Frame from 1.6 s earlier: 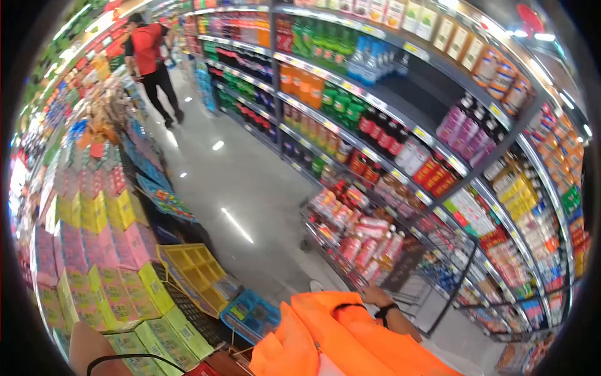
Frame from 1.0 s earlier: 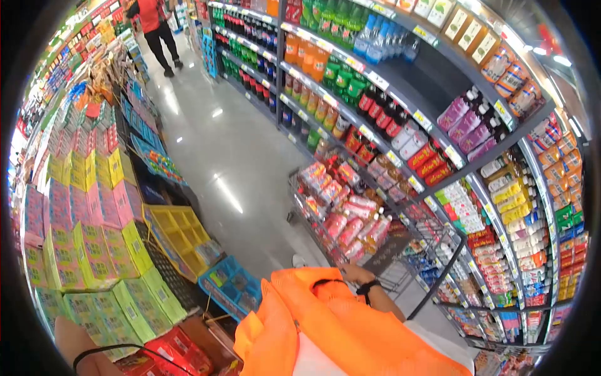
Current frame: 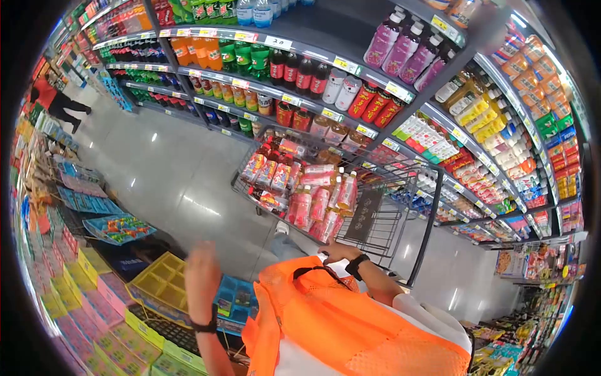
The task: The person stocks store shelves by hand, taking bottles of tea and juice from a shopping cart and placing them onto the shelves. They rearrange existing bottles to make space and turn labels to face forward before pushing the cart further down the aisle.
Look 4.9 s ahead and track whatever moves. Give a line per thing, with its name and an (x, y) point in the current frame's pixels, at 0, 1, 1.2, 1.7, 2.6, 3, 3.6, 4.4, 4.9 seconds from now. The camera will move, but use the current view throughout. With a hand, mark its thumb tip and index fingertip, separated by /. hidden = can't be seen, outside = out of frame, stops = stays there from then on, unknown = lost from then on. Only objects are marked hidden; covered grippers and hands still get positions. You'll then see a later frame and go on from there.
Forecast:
red-capped iced tea bottle: hidden (263, 153) (263, 153) (265, 153) (279, 39) (302, 8) hidden hidden hidden
red-capped iced tea bottle: hidden (282, 173) (282, 173) (281, 176) (307, 95) (320, 13) (312, 7) (303, 4) outside
left hand: (219, 272)/(218, 267) (262, 167)/(270, 147) (262, 169)/(272, 147) (263, 167)/(271, 143) (280, 45)/(281, 21) (304, 3)/outside outside (296, 11)/(297, 3) (292, 30)/(293, 22)
right hand: (325, 265)/(320, 253) (275, 181)/(293, 177) (272, 175)/(289, 178) (274, 182)/(288, 185) (306, 117)/(310, 104) (313, 26)/(327, 15) (305, 20)/(323, 14) (301, 13)/(314, 8) (298, 15)/(308, 11)

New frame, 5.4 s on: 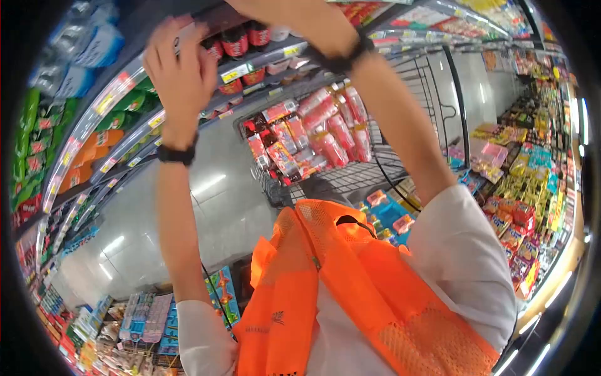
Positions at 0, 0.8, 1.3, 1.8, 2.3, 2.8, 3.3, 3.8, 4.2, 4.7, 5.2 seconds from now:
red-capped iced tea bottle: (256, 146) (260, 131) (257, 165) hidden hidden hidden hidden hidden hidden hidden hidden
red-capped iced tea bottle: (281, 157) (285, 155) (324, 132) outside outside outside outside outside outside outside outside

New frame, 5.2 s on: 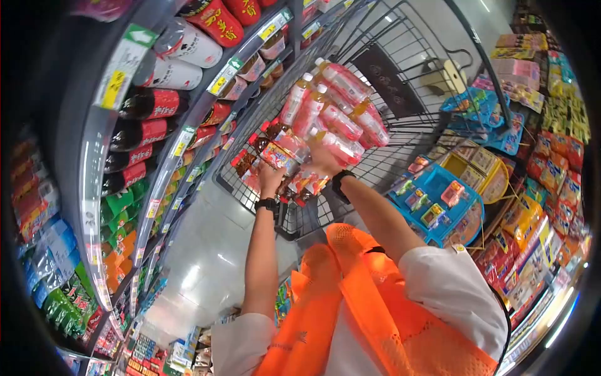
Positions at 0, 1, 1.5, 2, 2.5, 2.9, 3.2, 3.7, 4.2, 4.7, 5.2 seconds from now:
red-capped iced tea bottle: (273, 154) (284, 200) (81, 283) hidden (30, 250) (42, 222) (40, 226) (38, 234) stops
red-capped iced tea bottle: (305, 180) (295, 183) (110, 329) (40, 260) (21, 191) hidden hidden hidden hidden hidden hidden
pink-label juice bottle: hidden hidden hidden hidden hidden hidden hidden hidden (308, 106) (305, 122) (44, 259)
pink-label juice bottle: (338, 147) hidden hidden hidden hidden hidden hidden hidden (332, 144) (328, 146) (104, 301)
left hand: (283, 168)/(269, 160) (295, 201)/(297, 197) (120, 307)/(89, 286) unknown
right hand: (302, 170)/(308, 143) (305, 185)/(302, 178) (152, 338)/(102, 307) (63, 272)/(38, 247) (37, 206)/(22, 171) unknown

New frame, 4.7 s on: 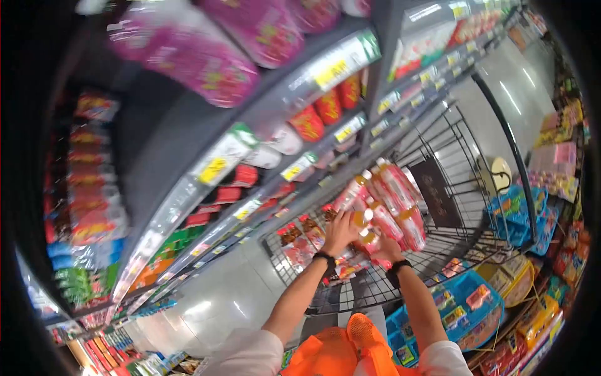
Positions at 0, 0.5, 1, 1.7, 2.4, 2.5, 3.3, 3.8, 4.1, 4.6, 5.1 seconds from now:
pink-label juice bottle: (359, 221) (115, 274) (146, 155) (194, 76) hidden hidden hidden hidden hidden hidden hidden
pink-label juice bottle: (373, 244) (207, 324) (108, 77) (121, 57) (153, 47) (161, 33) hidden hidden hidden hidden hidden
bunch of pink-label juice bottles: hidden hidden hidden hidden hidden hidden (373, 185) (375, 185) (376, 185) (373, 203) (308, 291)
left hand: (357, 231)/(350, 211) (148, 277)/(90, 254) (145, 46)/(138, 37) (165, 22)/(177, 12) (154, 68)/(158, 54) (161, 56)/(164, 49) (189, 152)/(170, 113) (356, 210)/(341, 193) (358, 204)/(347, 191) (367, 208)/(370, 206) (302, 324)/(299, 275)
right hand: (371, 258)/(379, 231) (223, 333)/(181, 299) (122, 118)/(136, 68) (129, 94)/(139, 55) (146, 151)/(137, 134) (187, 241)/(160, 231) (386, 200)/(404, 175) (387, 204)/(404, 176) (390, 197)/(398, 172) (384, 215)/(393, 192) (321, 342)/(320, 271)

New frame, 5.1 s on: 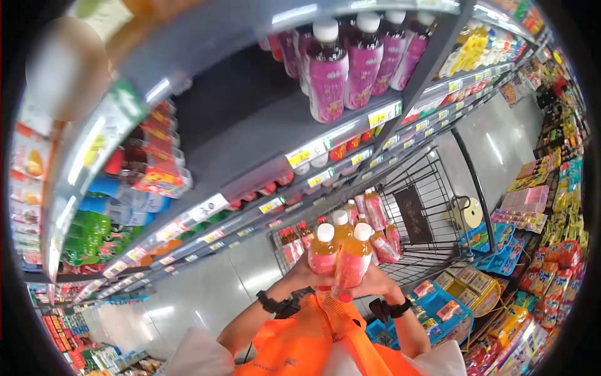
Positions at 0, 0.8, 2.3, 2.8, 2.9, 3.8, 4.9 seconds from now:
bunch of pink-label juice bottles: (340, 254) (239, 86) (242, 70) (257, 55) (263, 60) hidden hidden
left hand: (338, 276)/(335, 242) (242, 99)/(231, 79) (210, 58)/(221, 54) (279, 72)/(252, 50) (276, 70)/(250, 46) (357, 245)/(363, 233) (358, 227)/(351, 217)
right hand: (347, 296)/(345, 243) (255, 120)/(276, 69) (244, 111)/(285, 85) (251, 114)/(272, 86) (256, 136)/(267, 104) (368, 260)/(375, 245) (368, 226)/(371, 207)

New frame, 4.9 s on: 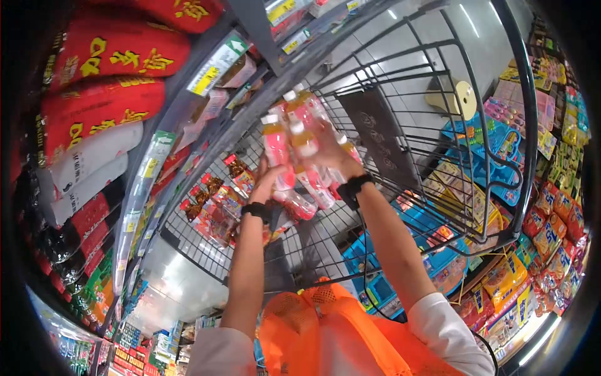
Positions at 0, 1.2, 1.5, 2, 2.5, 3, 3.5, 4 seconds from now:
pink-label juice bottle: (307, 153) outside hidden hidden hidden hidden hidden hidden
left hand: (285, 169)/(274, 149) outside unknown

